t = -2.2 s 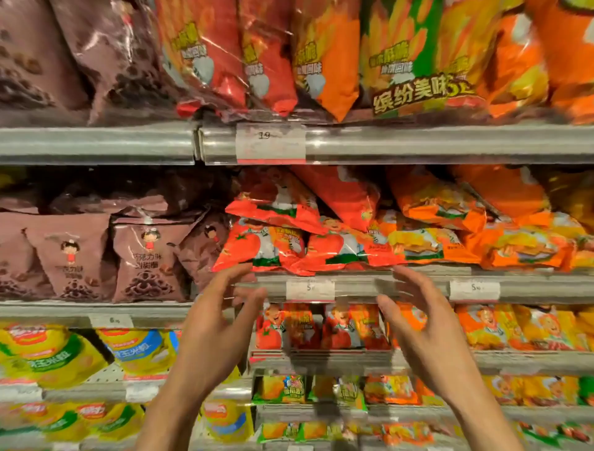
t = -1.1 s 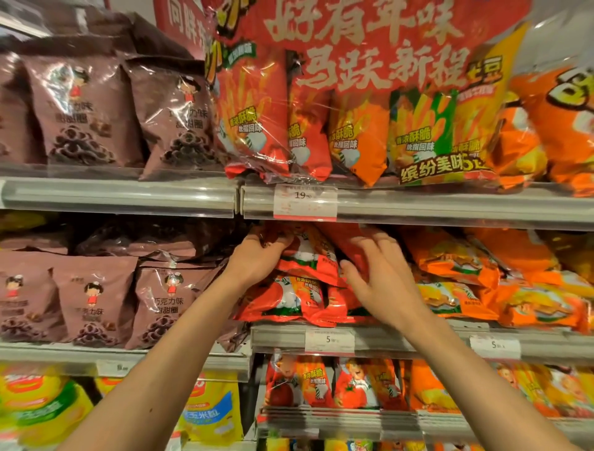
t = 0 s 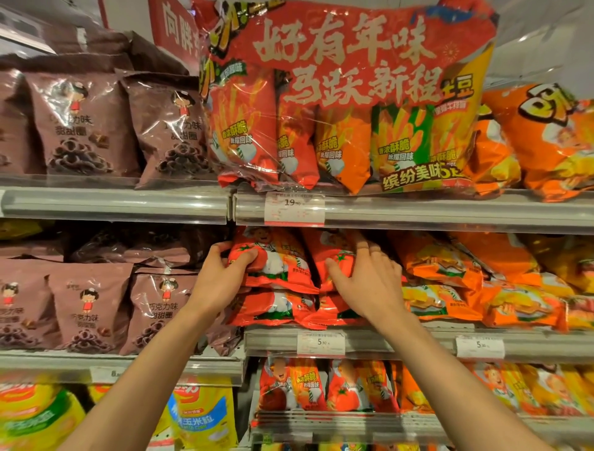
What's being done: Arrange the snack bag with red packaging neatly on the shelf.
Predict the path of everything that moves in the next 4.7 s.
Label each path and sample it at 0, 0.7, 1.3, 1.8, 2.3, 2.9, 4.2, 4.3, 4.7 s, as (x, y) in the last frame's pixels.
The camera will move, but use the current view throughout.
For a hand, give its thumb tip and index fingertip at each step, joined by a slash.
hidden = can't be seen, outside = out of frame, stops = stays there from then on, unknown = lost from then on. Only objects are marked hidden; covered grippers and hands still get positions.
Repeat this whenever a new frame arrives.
red tomato snack bag: (274, 260) (263, 265) (260, 287) (198, 290) (189, 290) (184, 289) (220, 293) (236, 293) (267, 273)
red tomato snack bag: (274, 308) (274, 308) (270, 293) (267, 282) (273, 279) (270, 264) (293, 264) (301, 264) hidden
red tomato snack bag: (334, 256) (366, 259) stops
left hand: (254, 247)/(235, 242) (240, 259)/(227, 247) (243, 272)/(233, 268) (185, 276)/(165, 274) (174, 274)/(150, 272) (165, 272)/(148, 266) (204, 284)/(186, 276) (222, 283)/(204, 276) (256, 258)/(236, 251)
right hand: (331, 258)/(360, 244) (298, 264)/(312, 247) (277, 286)/(302, 257) (257, 272)/(281, 257) (257, 278)/(292, 265) (267, 256)/(277, 274) (281, 253)/(302, 244) (292, 251)/(301, 241) (285, 254)/(302, 245)

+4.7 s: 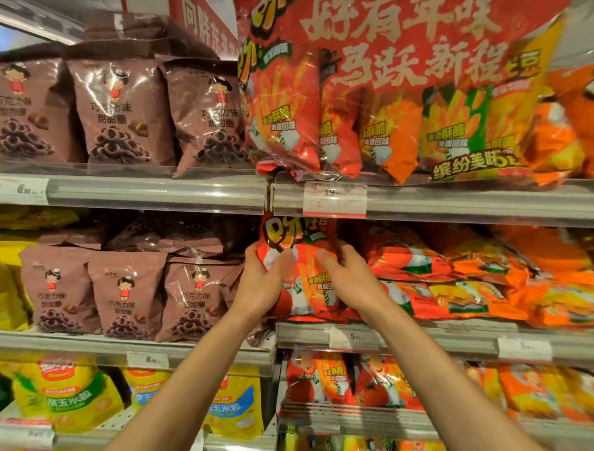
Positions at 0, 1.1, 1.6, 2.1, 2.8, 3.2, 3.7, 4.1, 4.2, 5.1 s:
red tomato snack bag: (401, 253) (401, 253) (401, 253) (401, 253) (396, 257) (390, 266) (383, 273) (324, 278) (324, 281) (324, 272)
red tomato snack bag: (408, 299) (408, 299) (408, 299) (408, 299) (408, 299) (408, 299) (408, 299) (408, 299) (391, 299) (386, 272)
left hand: (289, 249)/(267, 243) (281, 282)/(271, 259) (300, 310)/(301, 300) (381, 263)/(365, 256) (391, 247)/(360, 238) (388, 274)/(361, 248) (386, 257)/(348, 248) (318, 279)/(290, 250) (313, 281)/(285, 250) (315, 270)/(286, 244)
right hand: (319, 246)/(333, 238) (325, 272)/(337, 247) (424, 339)/(420, 325) (477, 291)/(471, 282) (454, 250)/(454, 246) (422, 242)/(432, 238) (411, 264)/(419, 245) (359, 253)/(364, 242) (371, 248)/(388, 245) (394, 251)/(402, 248)

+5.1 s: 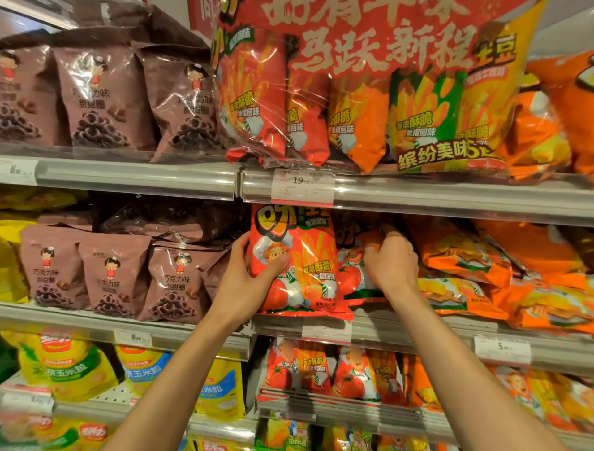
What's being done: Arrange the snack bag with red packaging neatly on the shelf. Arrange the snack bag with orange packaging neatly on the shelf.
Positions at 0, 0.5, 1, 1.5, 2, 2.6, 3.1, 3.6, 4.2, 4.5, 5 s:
red tomato snack bag: (297, 260) (292, 261) (295, 261) (299, 263) (341, 267) (353, 258) (346, 257) (346, 260) (352, 261) stops
red tomato snack bag: (364, 265) (358, 252) (358, 245) (363, 248) hidden hidden hidden hidden hidden hidden hidden
left hand: (284, 258)/(261, 231) (279, 259)/(254, 232) (284, 257)/(257, 230) (292, 266)/(267, 237) (318, 263)/(298, 236) (296, 290)/(275, 250) (300, 284)/(282, 244) (281, 282)/(273, 254) (302, 312)/(305, 307) (357, 315)/(359, 307) (434, 263)/(425, 258)
right hand: (374, 244)/(383, 241) (363, 249)/(378, 247) (358, 246)/(379, 240) (364, 241)/(380, 234) (362, 239)/(377, 234) (361, 249)/(398, 229) (335, 266)/(374, 239) (346, 275)/(373, 247) (411, 351)/(410, 334) (488, 352)/(483, 342) (544, 296)/(528, 287)

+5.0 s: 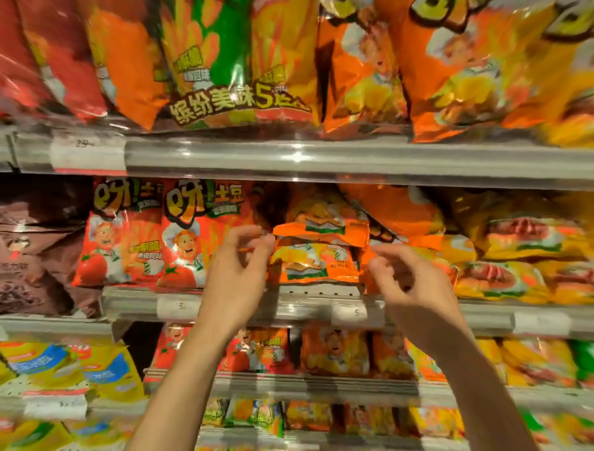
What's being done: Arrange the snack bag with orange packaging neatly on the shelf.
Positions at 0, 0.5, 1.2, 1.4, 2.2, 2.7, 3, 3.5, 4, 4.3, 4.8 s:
orange potato snack bag: (322, 219) (327, 219) (321, 225) (318, 225) (295, 239) (296, 259) (234, 259) (199, 253) (206, 254) stops
orange potato snack bag: (316, 262) (316, 262) (316, 262) (316, 262) (316, 262) (316, 262) (316, 262) (307, 246) (306, 239) (299, 237) (309, 230)
orange potato snack bag: (397, 214) (390, 212) (386, 218) (384, 217) (421, 221) (415, 220) stops
left hand: (268, 234)/(264, 228) (310, 205)/(281, 209) (299, 215)/(278, 215) (299, 216)/(278, 214) (267, 249)/(250, 231) (257, 275)/(246, 237) (213, 254)/(184, 216) (183, 252)/(144, 214) (191, 251)/(155, 213) (188, 251)/(154, 213) (190, 245)/(156, 210)
right hand: (372, 262)/(367, 253) (408, 233)/(434, 217) (394, 225)/(420, 198) (384, 223)/(421, 203) (377, 216)/(405, 204) (320, 249)/(330, 239) (260, 244)/(270, 233) (288, 231)/(333, 229) (297, 229)/(340, 209) (294, 228)/(332, 210) (307, 216)/(342, 216)

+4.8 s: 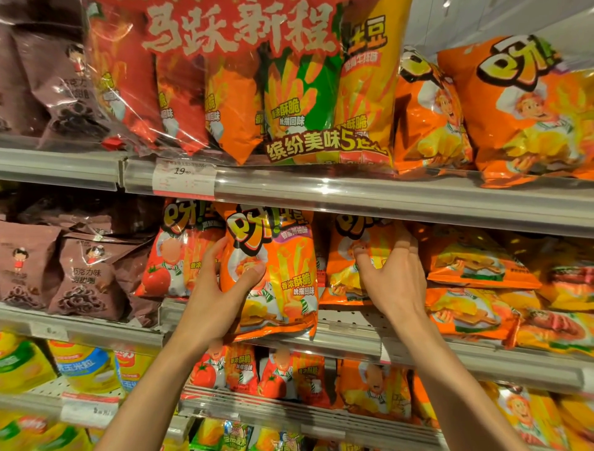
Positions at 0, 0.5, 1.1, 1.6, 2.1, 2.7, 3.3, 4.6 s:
orange potato snack bag: (271, 272) (272, 273) (279, 274) (342, 267) (350, 267) (356, 269) stops
orange potato snack bag: (478, 259) (478, 259) (478, 259) (478, 259) (478, 259) (478, 259) (478, 259) (475, 294)
left hand: (258, 266)/(226, 231) (262, 267)/(233, 231) (270, 269)/(239, 233) (344, 258)/(303, 225) (346, 267)/(320, 240) (312, 295)/(313, 288) (413, 307)/(414, 300) (452, 276)/(421, 261)
right hand: (360, 247)/(393, 249) (347, 253)/(391, 242) (351, 247)/(394, 239) (368, 253)/(382, 243) (369, 262)/(387, 246) (413, 313)/(407, 300) (573, 338)/(564, 326) (527, 275)/(509, 276)

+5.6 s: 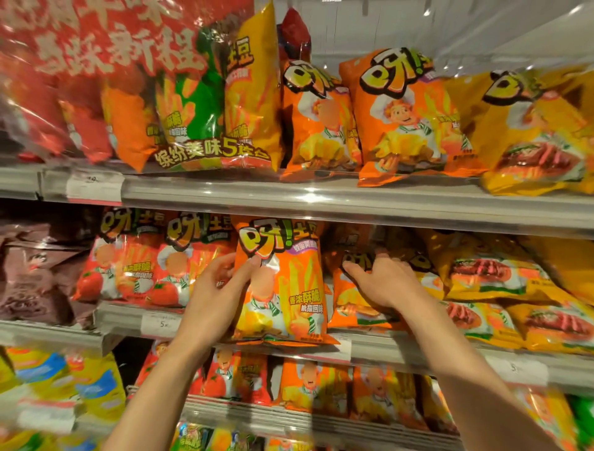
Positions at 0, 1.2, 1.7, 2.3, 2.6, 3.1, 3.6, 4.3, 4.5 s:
orange potato snack bag: (281, 281) (278, 280) (282, 282) (303, 288) (341, 283) (353, 274) stops
orange potato snack bag: (367, 293) (360, 262) (358, 262) (364, 260) hidden hidden hidden hidden hidden
left hand: (256, 258)/(248, 257) (255, 258)/(246, 257) (257, 262)/(248, 256) (280, 262)/(268, 258) (325, 259)/(316, 258) (293, 291)/(268, 254) (292, 289)/(267, 251) (264, 309)/(258, 287) (281, 337)/(279, 317)
right hand: (346, 259)/(380, 258) (348, 260)/(370, 264) (368, 264)/(381, 262) (366, 245)/(368, 245) (356, 252)/(370, 247) (360, 262)/(402, 240) (329, 282)/(374, 256) (355, 359)/(357, 339) (392, 387)/(389, 367)

